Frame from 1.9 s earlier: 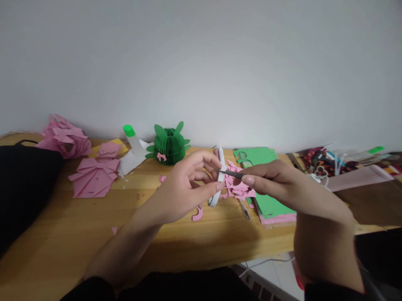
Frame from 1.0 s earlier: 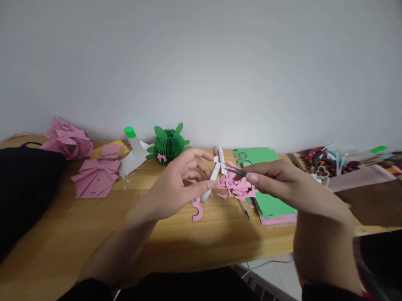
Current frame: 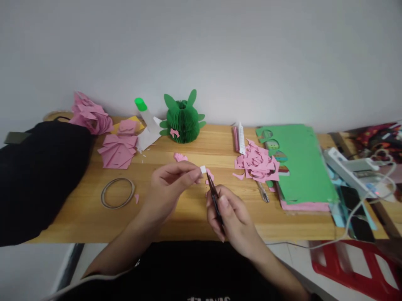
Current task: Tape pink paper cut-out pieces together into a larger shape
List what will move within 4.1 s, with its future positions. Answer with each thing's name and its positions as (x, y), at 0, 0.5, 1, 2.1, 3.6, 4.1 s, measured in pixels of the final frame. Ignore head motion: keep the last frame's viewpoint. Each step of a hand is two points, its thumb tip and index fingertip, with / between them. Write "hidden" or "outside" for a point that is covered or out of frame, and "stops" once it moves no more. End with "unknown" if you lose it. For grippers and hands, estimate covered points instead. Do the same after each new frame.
thread snips with blue handles: (215, 198) (224, 198) (225, 193) (222, 193) (219, 185) (222, 190)
small white tape piece: (203, 170) (218, 175) (219, 175) (215, 170) (213, 168) (208, 156)
left hand: (204, 173)/(199, 174) (218, 179)/(214, 178) (220, 179)/(214, 178) (217, 174)/(213, 172) (218, 169)/(211, 171) (209, 165)/(207, 160)
right hand: (217, 195)/(207, 210) (227, 195)/(217, 210) (229, 188)/(219, 207) (226, 187)/(217, 205) (220, 185)/(216, 205) (219, 196)/(219, 207)

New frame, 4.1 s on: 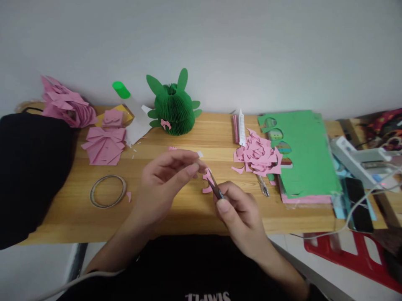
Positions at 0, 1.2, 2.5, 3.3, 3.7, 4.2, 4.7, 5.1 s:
thread snips with blue handles: (217, 191) (219, 201) (225, 207) (231, 176) (232, 170) (214, 161) (213, 160) (211, 160)
small white tape piece: (200, 155) (205, 168) (203, 167) (202, 160) (194, 163) hidden hidden hidden
thin white tape strip: hidden (203, 189) (195, 193) (213, 173) (216, 171) (204, 166) hidden hidden
left hand: (201, 165)/(199, 159) (200, 186)/(205, 170) (199, 193)/(204, 170) (202, 185)/(203, 164) (194, 182)/(194, 168) (201, 190)/(204, 181) (203, 188)/(207, 182) (203, 188)/(207, 181)
right hand: (214, 200)/(214, 210) (213, 210)/(215, 194) (217, 215)/(221, 206) (214, 174)/(216, 180) (216, 170)/(217, 176) (203, 164)/(207, 170) (203, 167)/(206, 168) (205, 167)/(206, 169)

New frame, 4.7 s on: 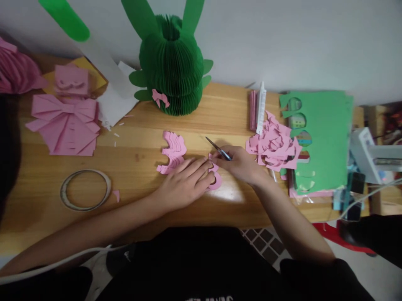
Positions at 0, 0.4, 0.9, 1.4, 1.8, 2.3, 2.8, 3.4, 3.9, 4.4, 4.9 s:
thread snips with blue handles: (222, 152) (220, 151) (222, 151) (222, 151) (224, 151) (223, 151) (222, 151) (225, 151) (226, 156) (244, 159) (272, 219)
small white tape piece: hidden hidden hidden hidden hidden hidden hidden hidden hidden (220, 163) (271, 176)
thin white tape strip: hidden hidden hidden hidden (210, 159) hidden hidden hidden (216, 164) (225, 172) hidden
left hand: (208, 184)/(213, 177) (208, 184)/(212, 176) (208, 183)/(210, 175) (208, 182)/(211, 173) (208, 182)/(209, 175) (208, 182)/(210, 174) (208, 182)/(209, 175) (211, 184)/(210, 168) (214, 187)/(215, 168) (220, 180)/(222, 172) (270, 180)/(258, 181)
right hand: (210, 160)/(212, 160) (212, 160)/(213, 162) (213, 159)/(214, 161) (212, 158)/(215, 162) (213, 158)/(213, 160) (212, 158)/(212, 160) (213, 159)/(213, 161) (215, 159)/(217, 163) (215, 163)/(220, 166) (229, 163)/(230, 168) (291, 220)/(251, 220)

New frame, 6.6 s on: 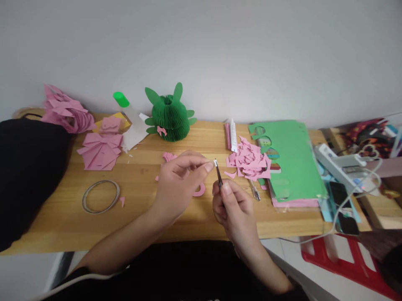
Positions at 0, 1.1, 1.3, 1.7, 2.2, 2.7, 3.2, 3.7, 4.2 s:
thread snips with blue handles: (221, 183) (218, 182) (218, 182) (218, 183) (217, 183) (222, 200) (221, 203) (220, 205) (220, 206)
small white tape piece: (215, 163) (211, 163) (210, 164) (209, 165) (203, 169) (205, 163) (211, 171) (212, 171) (207, 170)
thin white tape strip: hidden hidden hidden hidden hidden (203, 182) (202, 187) (202, 190) (202, 192)
left hand: (210, 164)/(213, 169) (208, 163)/(211, 169) (207, 164)/(210, 169) (207, 166)/(209, 170) (204, 170)/(200, 174) (198, 180)/(204, 163) (202, 185)/(211, 175) (199, 186)/(214, 182) (202, 190)/(209, 173)
right hand: (222, 183)/(215, 198) (217, 180)/(216, 197) (217, 181)/(216, 199) (216, 182)/(216, 203) (215, 183)/(219, 206) (212, 205)/(223, 215) (214, 207)/(226, 220) (213, 210)/(223, 221) (214, 212)/(222, 219)

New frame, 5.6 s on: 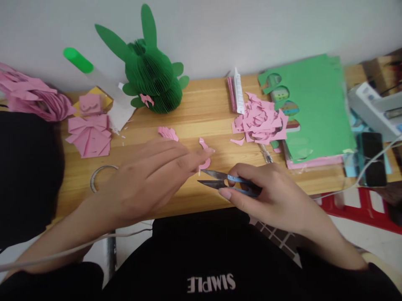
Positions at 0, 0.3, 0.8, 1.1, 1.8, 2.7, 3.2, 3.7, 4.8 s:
thread snips with blue handles: (230, 183) (235, 181) (232, 185) (232, 186) (235, 189) (233, 164) (231, 162) (219, 164) (212, 151)
small white tape piece: (214, 150) (214, 151) (215, 153) (219, 158) (222, 161) (202, 143) (204, 150) hidden hidden
thin white tape strip: (200, 172) (212, 167) (209, 175) (210, 175) (207, 179) (208, 168) (210, 170) hidden hidden
left hand: (188, 170)/(222, 161) (190, 168)/(213, 155) (204, 174)/(217, 154) (206, 175)/(220, 163) (201, 175)/(223, 164) (210, 168)/(205, 148) (210, 172)/(205, 152) (186, 186)/(194, 176) (203, 185)/(204, 166)
right hand: (221, 189)/(235, 195) (223, 187)/(238, 191) (224, 194)/(231, 191) (224, 196)/(234, 195) (228, 199)/(237, 199) (213, 171)/(216, 172) (210, 169)/(215, 175) (209, 168)/(212, 174) (206, 156)/(208, 161)

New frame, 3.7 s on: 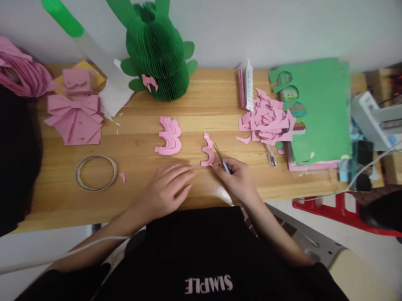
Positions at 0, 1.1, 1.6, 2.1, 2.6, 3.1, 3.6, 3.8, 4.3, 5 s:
thread snips with blue handles: (224, 162) (216, 148) (215, 148) (217, 147) (226, 148) (230, 157) (224, 161) (219, 161) stops
small white tape piece: hidden hidden hidden (205, 153) (209, 157) (215, 163) (207, 166) (199, 164) (202, 166) (203, 165)
left hand: (188, 184)/(197, 174) (206, 183)/(207, 163) (208, 184)/(207, 161) (209, 187)/(207, 164) (204, 181)/(209, 159) (201, 193)/(217, 165) (199, 194)/(211, 167) (196, 188)/(200, 165) (196, 190)/(202, 168) (196, 184)/(197, 166)
right hand: (213, 166)/(216, 172) (209, 153)/(211, 158) (209, 152)/(211, 157) (210, 152)/(219, 158) (214, 151)/(222, 160) (215, 161)/(217, 168) (208, 165)/(211, 170) (204, 164)/(207, 171) (202, 164)/(203, 169) (203, 164)/(203, 167)

